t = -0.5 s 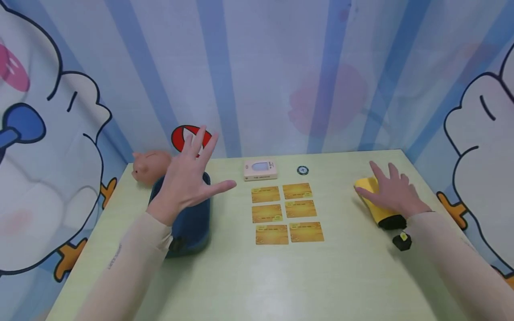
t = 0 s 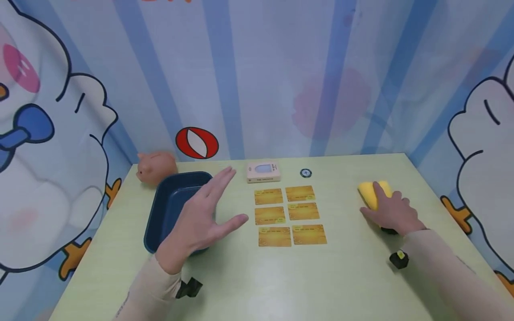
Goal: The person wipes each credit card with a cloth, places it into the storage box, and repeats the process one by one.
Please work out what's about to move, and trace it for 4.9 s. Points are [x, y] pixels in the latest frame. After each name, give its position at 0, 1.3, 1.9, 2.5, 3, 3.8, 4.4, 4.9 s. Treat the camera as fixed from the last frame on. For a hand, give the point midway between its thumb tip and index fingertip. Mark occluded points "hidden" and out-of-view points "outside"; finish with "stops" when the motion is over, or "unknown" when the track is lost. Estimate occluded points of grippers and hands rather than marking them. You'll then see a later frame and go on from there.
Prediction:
yellow cloth with black trim: [374, 198] [374, 198] [370, 197] [368, 194] [367, 191] [356, 187] [351, 188] [341, 186]
left hand: [242, 191] [270, 229] [266, 229] [265, 230] [265, 231] [265, 236] [265, 233] [264, 223]
right hand: [359, 193] [362, 194] [360, 190] [357, 187] [357, 184] [346, 181] [341, 182] [333, 181]

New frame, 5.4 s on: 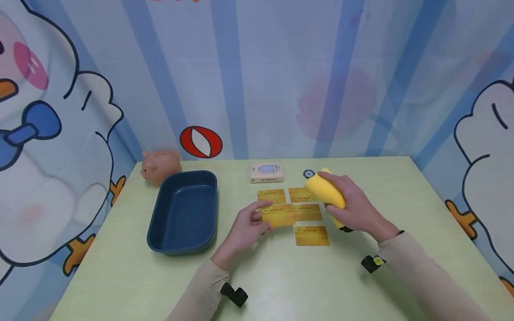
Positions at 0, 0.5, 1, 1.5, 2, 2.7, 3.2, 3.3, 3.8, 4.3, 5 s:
yellow cloth with black trim: [326, 190] [301, 199] [289, 204] [287, 202] [287, 201] [298, 198] [304, 197] [305, 196] [311, 192] stops
gold credit card: [278, 216] [284, 214] hidden hidden hidden [276, 206] [277, 203] stops
left hand: [269, 209] [276, 204] [280, 200] [278, 197] [276, 196] [269, 193] [268, 191] [267, 191] [267, 192] [269, 199] [271, 198]
right hand: [318, 187] [296, 197] [284, 203] [277, 204] [278, 203] [288, 201] [293, 199] [295, 198] [300, 192] stops

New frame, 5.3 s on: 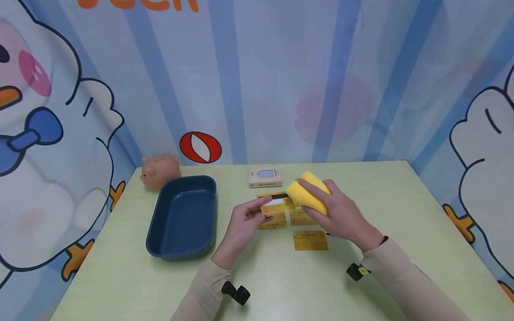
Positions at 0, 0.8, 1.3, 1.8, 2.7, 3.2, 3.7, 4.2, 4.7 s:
yellow cloth with black trim: [309, 193] [290, 198] [278, 205] [277, 205] [287, 199] [294, 198] [299, 195] [308, 196] [317, 198]
gold credit card: [277, 204] [270, 209] hidden hidden [267, 200] [269, 200] [268, 200] [249, 195] [211, 179]
left hand: [269, 202] [270, 199] [271, 197] [269, 197] [263, 195] [260, 194] [257, 193] [241, 186] [205, 174]
right hand: [297, 193] [281, 200] [269, 207] [269, 206] [279, 202] [285, 201] [290, 197] [297, 197] [306, 198]

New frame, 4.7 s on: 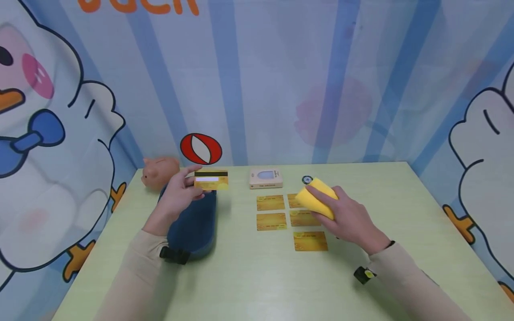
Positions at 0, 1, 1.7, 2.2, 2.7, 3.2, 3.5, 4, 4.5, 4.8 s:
gold credit card: [211, 180] [200, 196] [203, 198] [202, 201] stops
left hand: [206, 175] [196, 190] [198, 192] [197, 190] [198, 190] [210, 174] [232, 173] [262, 193] [265, 211] [264, 213]

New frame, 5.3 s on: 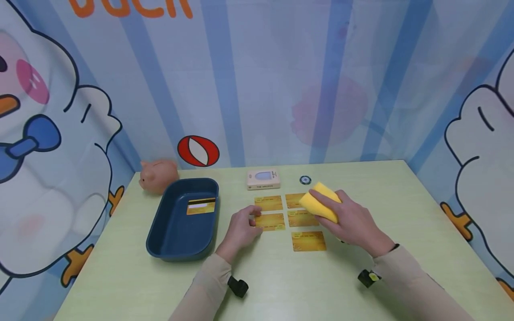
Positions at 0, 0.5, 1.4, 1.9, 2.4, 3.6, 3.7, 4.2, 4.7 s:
yellow cloth with black trim: [320, 202] [319, 203] [317, 202] [316, 204] [316, 204] [308, 202] [306, 201] [286, 203] [279, 206]
gold credit card: [271, 222] [270, 224] [269, 223] [269, 223] [270, 224] [268, 211] [268, 210] [268, 215] hidden
left hand: [262, 215] [261, 216] [261, 218] [261, 219] [262, 219] [261, 207] [262, 206] [269, 205] [273, 203]
right hand: [309, 203] [308, 204] [306, 203] [304, 205] [305, 204] [296, 203] [295, 202] [278, 205] [271, 208]

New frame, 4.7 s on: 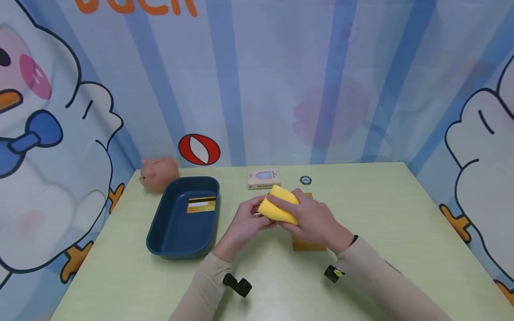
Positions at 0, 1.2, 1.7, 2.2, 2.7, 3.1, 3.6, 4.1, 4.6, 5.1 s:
yellow cloth with black trim: [279, 206] [277, 205] [280, 205] [287, 203] [293, 202] [298, 202] [305, 201] [314, 198] stops
left hand: [273, 203] [271, 200] [267, 199] [264, 196] [261, 196] [261, 196] [262, 198] stops
right hand: [271, 207] [268, 206] [271, 205] [278, 205] [283, 205] [288, 205] [294, 203] [303, 199] stops

